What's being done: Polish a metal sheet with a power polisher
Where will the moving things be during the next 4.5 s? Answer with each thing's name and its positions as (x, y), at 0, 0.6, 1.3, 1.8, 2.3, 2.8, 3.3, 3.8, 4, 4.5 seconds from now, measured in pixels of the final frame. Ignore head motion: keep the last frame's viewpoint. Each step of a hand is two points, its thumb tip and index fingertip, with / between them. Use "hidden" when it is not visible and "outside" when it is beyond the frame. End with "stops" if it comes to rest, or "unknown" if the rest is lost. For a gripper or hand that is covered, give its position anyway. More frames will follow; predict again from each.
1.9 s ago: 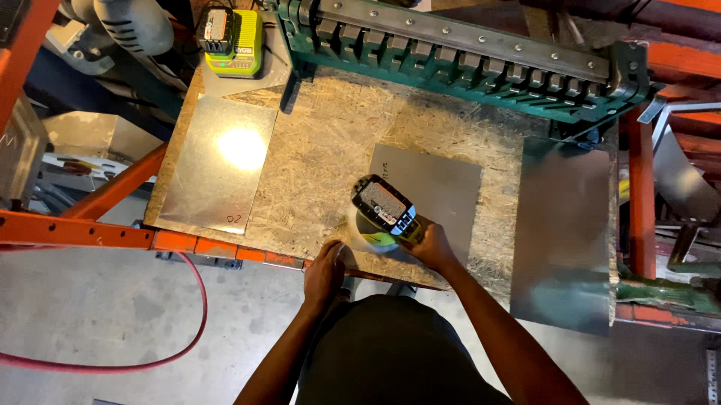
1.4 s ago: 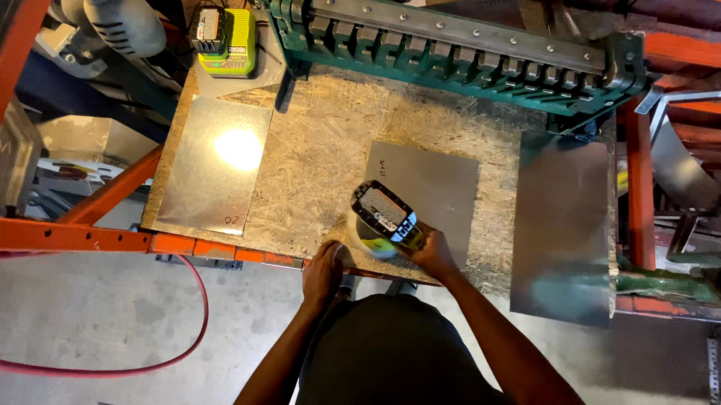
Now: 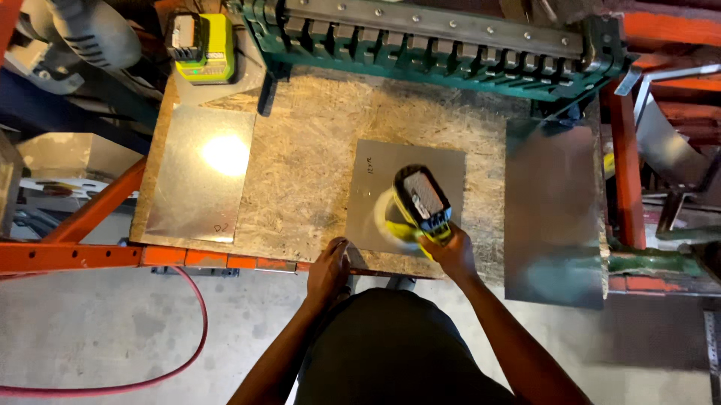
yellow-green cordless power polisher: (416, 210) (432, 215) (450, 216) (457, 225) (464, 223) (467, 206) (459, 189) (456, 172) (463, 165) (450, 160)
right hand: (415, 239)/(430, 231) (431, 243)/(445, 238) (444, 242)/(456, 241) (460, 253)/(474, 249) (467, 251)/(481, 245) (471, 230)/(484, 227) (463, 211)/(475, 213) (459, 194)/(471, 196) (458, 184)/(470, 189) (450, 178)/(461, 181)

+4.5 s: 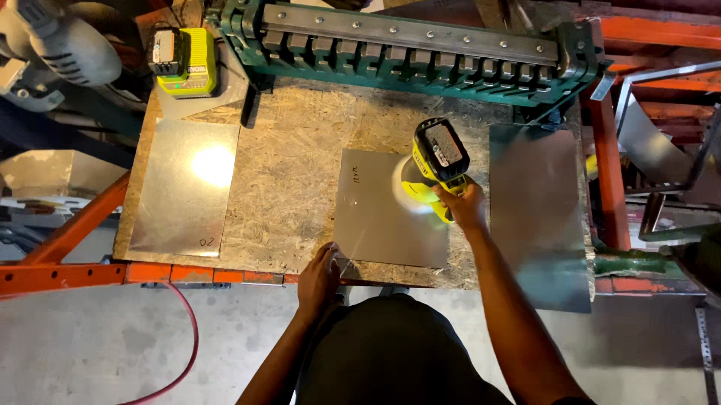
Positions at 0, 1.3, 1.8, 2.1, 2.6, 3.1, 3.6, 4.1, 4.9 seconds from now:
yellow-green cordless power polisher: (435, 168) (388, 154) (373, 154) (367, 170) (367, 177) (367, 183) (363, 198) (363, 210) (357, 214)
left hand: (334, 264)/(338, 254) (335, 268)/(338, 252) (331, 276)/(335, 255) (330, 277)/(335, 256) (328, 274)/(334, 257) (330, 274)/(334, 254) (323, 270)/(328, 254) (320, 270)/(324, 257) (319, 261)/(308, 242)
right hand: (436, 186)/(447, 188) (387, 176)/(394, 177) (373, 177)/(379, 177) (373, 192)/(381, 191) (374, 207)/(384, 195) (369, 210)/(378, 200) (372, 231)/(380, 221) (367, 245)/(380, 230) (359, 243)/(372, 237)

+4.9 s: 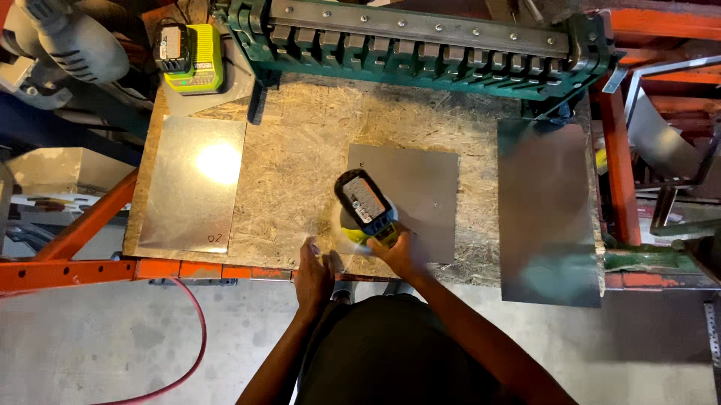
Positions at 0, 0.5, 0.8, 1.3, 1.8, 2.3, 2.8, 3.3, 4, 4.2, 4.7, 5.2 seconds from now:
yellow-green cordless power polisher: (364, 210) (375, 212) (383, 225) (397, 224) (422, 210) (436, 210) (442, 225) (457, 228) (469, 213) (460, 219) (456, 194) (457, 169)
left hand: (326, 258)/(315, 239) (330, 258)/(325, 242) (334, 257)/(328, 242) (346, 258)/(345, 245) (346, 260)/(350, 251) (344, 262)/(350, 250) (344, 262)/(350, 251) (344, 264)/(349, 251) (342, 263)/(349, 251) stops
right hand: (366, 240)/(379, 234) (372, 242)/(387, 232) (382, 253)/(398, 240) (394, 251)/(409, 244) (413, 237)/(429, 237) (425, 240)/(439, 238) (439, 250)/(451, 245) (453, 254)/(468, 251) (461, 240)/(472, 243) (459, 247)/(474, 242) (452, 222)/(462, 222) (448, 192)/(457, 192)

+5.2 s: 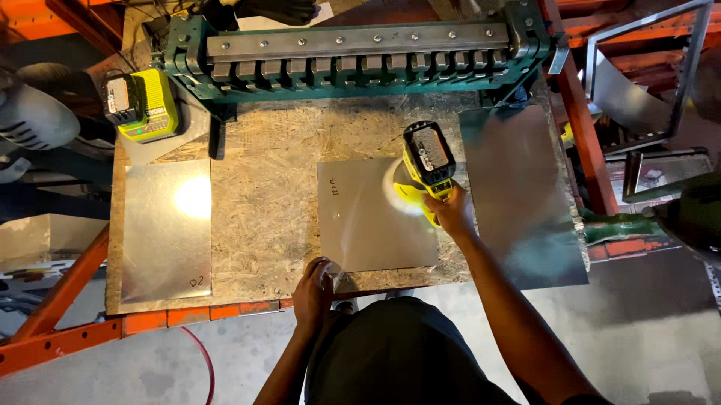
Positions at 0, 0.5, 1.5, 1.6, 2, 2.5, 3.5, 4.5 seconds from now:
yellow-green cordless power polisher: (424, 169) (417, 160) (378, 160) (373, 164) (362, 163) (339, 162) (344, 183) (353, 218)
left hand: (326, 276)/(331, 264) (325, 277)/(331, 263) (330, 277)/(331, 262) (327, 276)/(331, 261) (326, 278)/(330, 261) (326, 282)/(330, 262) (319, 283)/(324, 265) (308, 281)/(311, 270)
right hand: (419, 192)/(428, 190) (415, 181)/(424, 179) (382, 185)/(390, 180) (381, 187)/(388, 181) (369, 188)/(375, 180) (349, 189)/(355, 191) (354, 212)/(363, 204) (360, 249)/(369, 238)

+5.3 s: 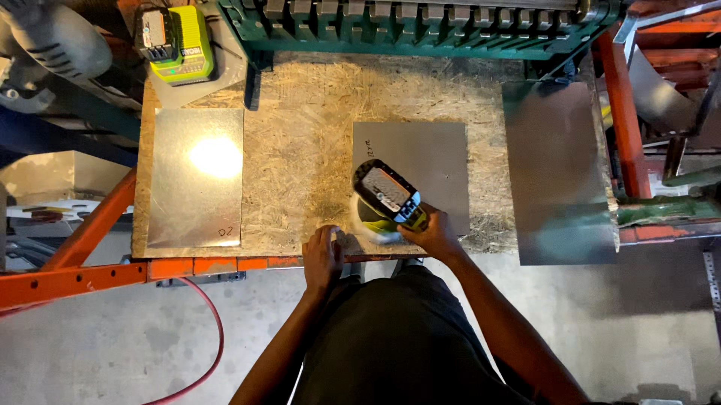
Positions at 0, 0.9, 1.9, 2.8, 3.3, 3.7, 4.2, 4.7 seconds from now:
yellow-green cordless power polisher: (386, 201) (411, 187) (443, 185) (467, 192) (465, 180) (458, 176) (459, 157) (459, 138)
left hand: (337, 245)/(339, 229) (352, 239)/(353, 227) (368, 238)/(368, 222) stops
right hand: (396, 230)/(407, 217) (415, 218)/(427, 210) (445, 217)/(456, 209) (472, 219)/(484, 214) (467, 208)/(482, 202) (465, 202)/(475, 192) (464, 180)/(473, 178) (464, 162)/(472, 160)

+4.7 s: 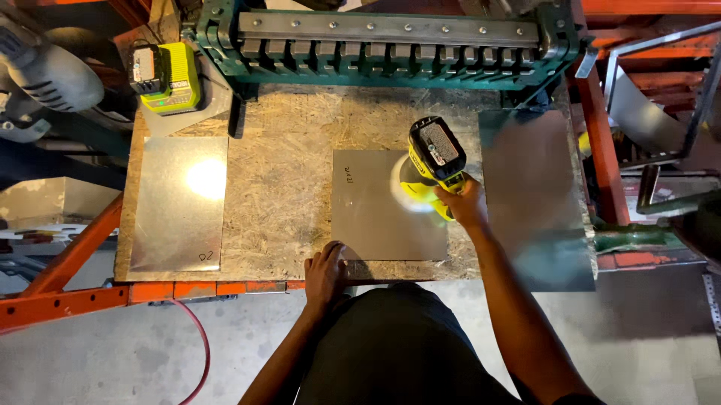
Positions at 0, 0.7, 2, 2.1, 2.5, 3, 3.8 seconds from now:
yellow-green cordless power polisher: (433, 164) (415, 154) (366, 162) (365, 158) (363, 180) (366, 194) (365, 209)
left hand: (341, 264)/(344, 247) (342, 266)/(344, 247) (332, 266)/(336, 248) (332, 266)/(336, 248) (328, 265)/(332, 246) (324, 262)/(331, 245) (317, 256)/(319, 240)
right hand: (437, 188)/(446, 186) (415, 179)/(423, 178) (378, 186)/(384, 177) (376, 187)/(381, 176) (373, 208)/(387, 192) (376, 221)/(383, 211) (366, 240)/(377, 232)

